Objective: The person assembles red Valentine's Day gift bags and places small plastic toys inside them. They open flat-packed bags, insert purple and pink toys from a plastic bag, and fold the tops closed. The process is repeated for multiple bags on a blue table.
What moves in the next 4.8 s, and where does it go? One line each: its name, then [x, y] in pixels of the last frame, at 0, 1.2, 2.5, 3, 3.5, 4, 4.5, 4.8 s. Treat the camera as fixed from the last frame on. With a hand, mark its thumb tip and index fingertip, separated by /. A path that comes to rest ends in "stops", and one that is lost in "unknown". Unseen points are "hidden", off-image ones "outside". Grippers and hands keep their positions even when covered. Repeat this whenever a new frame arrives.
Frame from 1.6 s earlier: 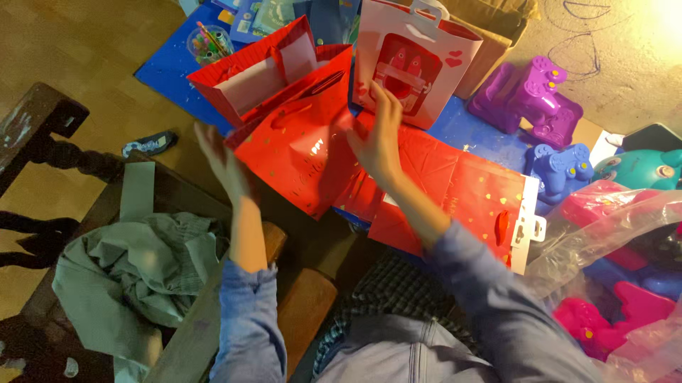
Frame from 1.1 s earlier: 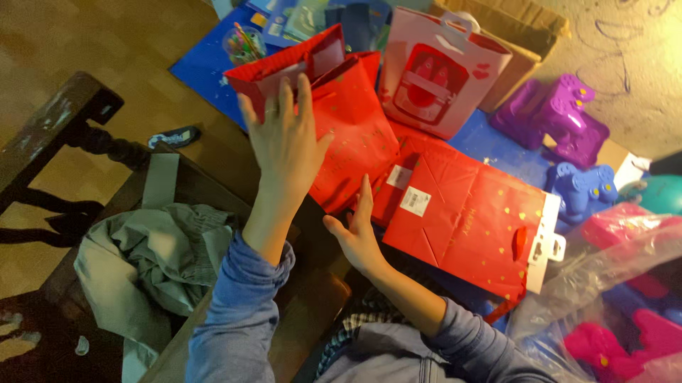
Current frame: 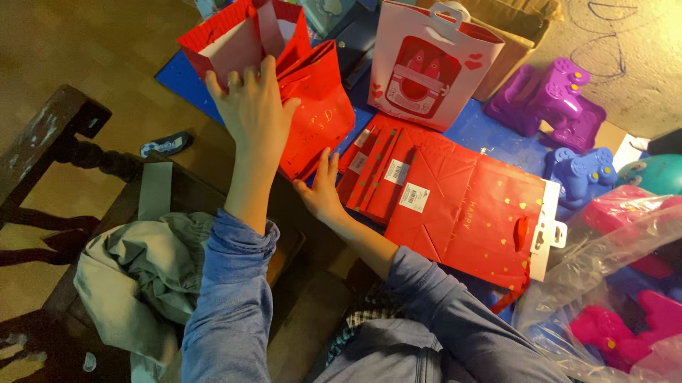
open red Valentine gift bag: [311, 115] [298, 109] stops
open red gift bag with striped sides: [243, 45] [318, 60] stops
flat red gift bag with ribbon handles: [467, 213] [467, 213] [457, 222] [464, 210] [540, 169] [567, 162] hidden hidden
red gift bag with white hang tabs: hidden hidden hidden hidden [432, 234] [414, 134] [458, 190] [455, 193]
left hand: [293, 101]/[267, 59] [428, 208]/[423, 150] [412, 218]/[421, 185] [435, 200]/[438, 172] [443, 264]/[461, 228] [377, 152]/[378, 146] [452, 232]/[469, 220] [466, 255]/[457, 224]
right hand: [288, 176]/[328, 136] [420, 219]/[462, 176] [493, 248]/[505, 226] [502, 223]/[504, 206] [625, 191]/[632, 173] [651, 209]/[652, 187] [561, 214]/[541, 195] [553, 220]/[542, 199]

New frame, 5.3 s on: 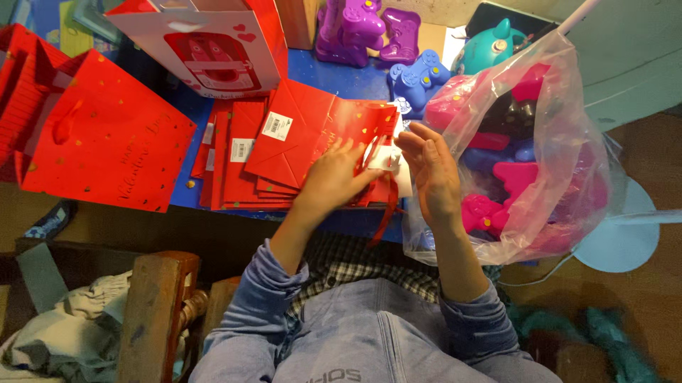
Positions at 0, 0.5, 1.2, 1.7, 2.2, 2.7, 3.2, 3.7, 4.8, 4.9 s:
red gift bag with white hang tabs: [318, 138] [318, 138] [315, 134] [299, 127] [317, 131] [323, 129] [317, 128] stops
left hand: [380, 175]/[359, 144] [363, 166]/[356, 161] [341, 178]/[336, 182] [315, 159]/[315, 145] [330, 165]/[328, 157] [317, 154]/[311, 149] [344, 168]/[339, 155] [344, 164]/[341, 165] [328, 135]/[328, 141] [335, 138]/[334, 144]
right hand: [430, 142]/[411, 128] [391, 159]/[378, 168] [352, 197]/[351, 187] [329, 208]/[328, 193] [375, 179]/[368, 161] [402, 172]/[403, 152] [395, 154]/[400, 122] [396, 160]/[392, 131] [364, 177]/[358, 162] [362, 172]/[359, 157]

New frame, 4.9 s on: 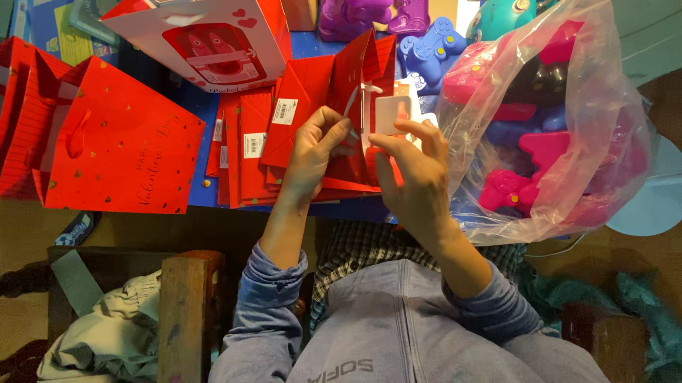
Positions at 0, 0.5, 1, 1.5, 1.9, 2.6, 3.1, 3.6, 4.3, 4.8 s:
red gift bag with white hang tabs: [328, 112] [334, 121] [334, 120] [333, 123] [328, 119] [330, 120] [327, 168] [330, 172] stops
left hand: [347, 123]/[346, 130] [363, 138]/[362, 141] [361, 145]/[359, 147] [365, 145]/[365, 147] [356, 140]/[357, 137] [351, 134]/[348, 132] [373, 143]/[372, 134] [369, 142]/[368, 140] [371, 148]/[370, 147] [369, 150]/[368, 148]
right hand: [379, 157]/[375, 142] [370, 155]/[377, 150] [379, 159]/[379, 154] [382, 160]/[379, 154] [371, 140]/[366, 139] [380, 154]/[381, 140] [401, 168]/[393, 161] [380, 143]/[380, 122] [388, 145]/[389, 141] [384, 154]/[379, 140]

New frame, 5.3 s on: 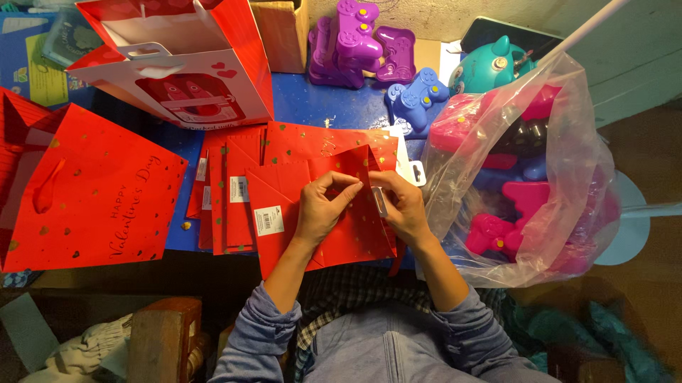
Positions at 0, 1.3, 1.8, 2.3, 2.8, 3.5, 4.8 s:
red gift bag with white hang tabs: [320, 211] [321, 212] [320, 210] [319, 211] [321, 211] [322, 212] [290, 170]
left hand: [359, 186]/[358, 183] [357, 189]/[356, 175] [360, 185]/[357, 181] [360, 188]/[358, 184] [363, 187]/[359, 184] [372, 191]/[355, 183] [245, 199]/[252, 171]
right hand: [373, 190]/[370, 178] [368, 189]/[367, 179] [370, 189]/[369, 176] [369, 188]/[367, 176] [375, 189]/[372, 176] [374, 192]/[370, 183] [322, 231]/[312, 211]

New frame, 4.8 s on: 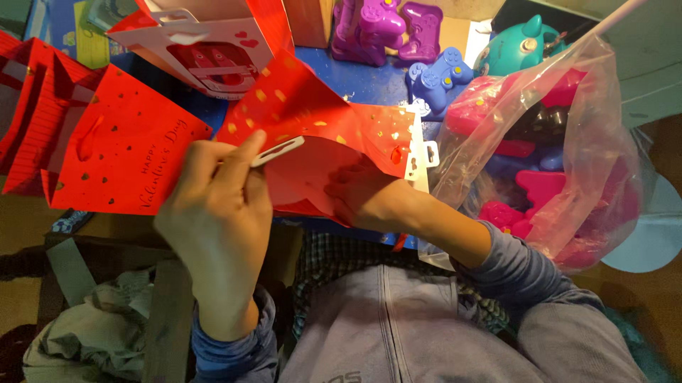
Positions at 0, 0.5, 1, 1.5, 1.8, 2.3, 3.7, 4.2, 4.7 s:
red gift bag with white hang tabs: [304, 144] [299, 145] [338, 167] [351, 174] [327, 154] [340, 136] [367, 144] [359, 140] [356, 138]
black toy controller case: [541, 122] [541, 122] [541, 122] [541, 122] [532, 137] [417, 200] [388, 141] [382, 143] [380, 143]
pink toy controller case: [501, 100] [501, 100] [501, 100] [501, 100] [501, 100] [501, 100] [500, 105] [497, 124] [442, 194]
left hand: [257, 165]/[265, 138] [218, 144]/[224, 124] [256, 147]/[256, 127] [301, 179]/[296, 157] [279, 158]/[275, 143] [305, 133]/[302, 121] [316, 137]/[313, 121] [317, 139]/[311, 126] [337, 140]/[335, 117]
right hand: [332, 207]/[325, 187] [385, 214]/[376, 198] [471, 192]/[478, 175] [493, 144]/[533, 102] [496, 155]/[527, 124] [410, 225]/[440, 177] [511, 128]/[550, 90] [526, 138]/[546, 107] [443, 224]/[479, 175]

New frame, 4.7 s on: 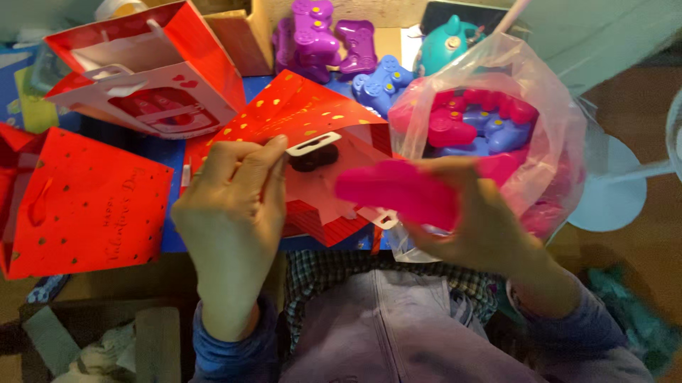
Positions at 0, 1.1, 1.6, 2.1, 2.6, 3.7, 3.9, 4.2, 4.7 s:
red gift bag with white hang tabs: [304, 154] [269, 177] [300, 197] [340, 180] [353, 190] [333, 216] [337, 213] [344, 212] [338, 222]
black toy controller case: [313, 157] [322, 197] [348, 199] [363, 200] [353, 208] [365, 214] [365, 214] [365, 214] hidden
pink toy controller case: [400, 191] [300, 155] [322, 135] [381, 139] [380, 157] [353, 163] [353, 161] stops
left hand: [286, 160]/[279, 139] [199, 105]/[184, 90] [329, 237]/[336, 218] [361, 196]/[365, 182] [365, 194]/[367, 180] [356, 213]/[356, 199] [356, 215]/[355, 201] [360, 216]/[358, 202] [364, 200]/[370, 201]
right hand: [405, 219]/[426, 168] [325, 188]/[320, 133] [343, 176]/[355, 70] [400, 168]/[423, 71] [396, 184]/[402, 111] [373, 196]/[368, 123] [371, 197]/[365, 125] [371, 196]/[366, 125] [365, 205]/[380, 158]

